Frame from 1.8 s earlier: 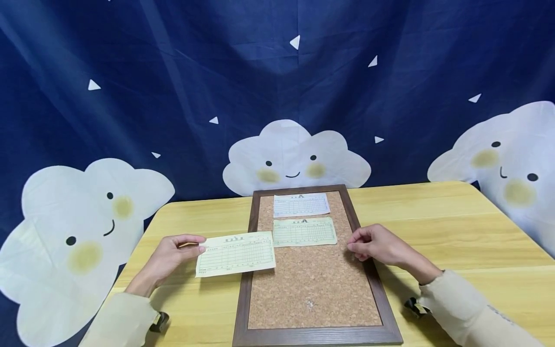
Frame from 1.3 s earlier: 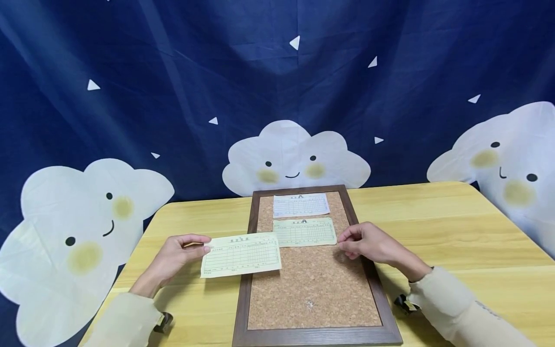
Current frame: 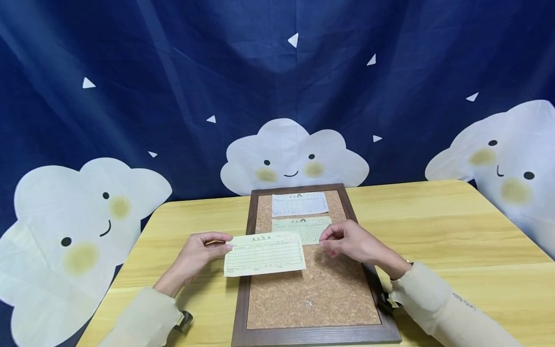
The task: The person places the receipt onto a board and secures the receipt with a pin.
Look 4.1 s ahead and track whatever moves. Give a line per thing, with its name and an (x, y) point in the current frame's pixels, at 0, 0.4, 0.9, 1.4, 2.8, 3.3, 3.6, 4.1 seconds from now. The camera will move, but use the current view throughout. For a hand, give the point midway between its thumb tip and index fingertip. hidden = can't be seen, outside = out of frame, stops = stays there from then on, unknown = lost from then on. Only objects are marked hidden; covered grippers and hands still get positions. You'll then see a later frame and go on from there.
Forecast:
pale yellow receipt: (265, 254) (271, 253) (280, 252) (288, 254) (305, 254) (307, 257) (306, 259) (307, 262)
left hand: (229, 245) (234, 244) (243, 244) (251, 244) (268, 251) (270, 254) (270, 255) (270, 259)
right hand: (320, 247) (320, 249) (318, 250) (322, 250) (337, 249) (337, 251) (337, 252) (335, 255)

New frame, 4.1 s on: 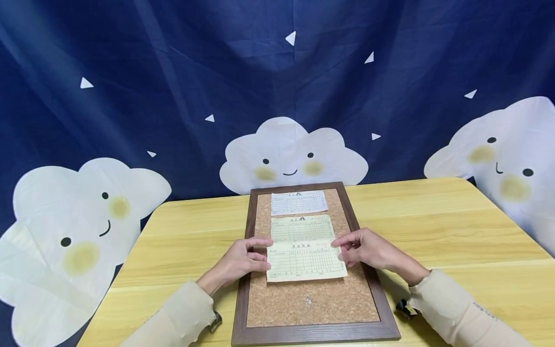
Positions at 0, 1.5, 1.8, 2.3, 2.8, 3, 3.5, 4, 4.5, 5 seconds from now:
right hand: (334, 253) (332, 258) (333, 258) (333, 260) (337, 260) (338, 261) (342, 256) (358, 251) (376, 247) (394, 248)

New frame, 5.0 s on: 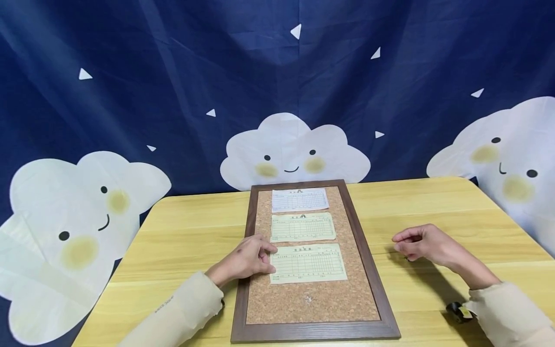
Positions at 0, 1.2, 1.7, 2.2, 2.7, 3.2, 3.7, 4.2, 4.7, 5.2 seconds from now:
small clear push pin: hidden hidden (405, 256) (403, 251) (396, 244) (387, 239) (380, 237) (375, 238) (367, 236) (362, 238)
right hand: (395, 247) (405, 256) (406, 260) (404, 255) (399, 248) (387, 240) (380, 236) (375, 237) (368, 234) (361, 232)

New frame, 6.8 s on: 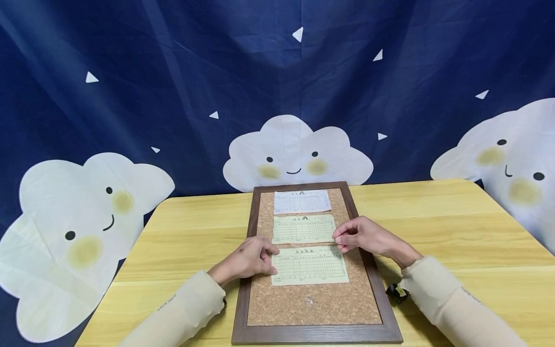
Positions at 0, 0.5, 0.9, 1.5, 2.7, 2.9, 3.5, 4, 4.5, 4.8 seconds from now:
small clear push pin: (336, 240) (328, 238) (318, 242) (313, 243) (305, 248) stops
right hand: (335, 242) (326, 240) (318, 247) (313, 246) (304, 249) stops

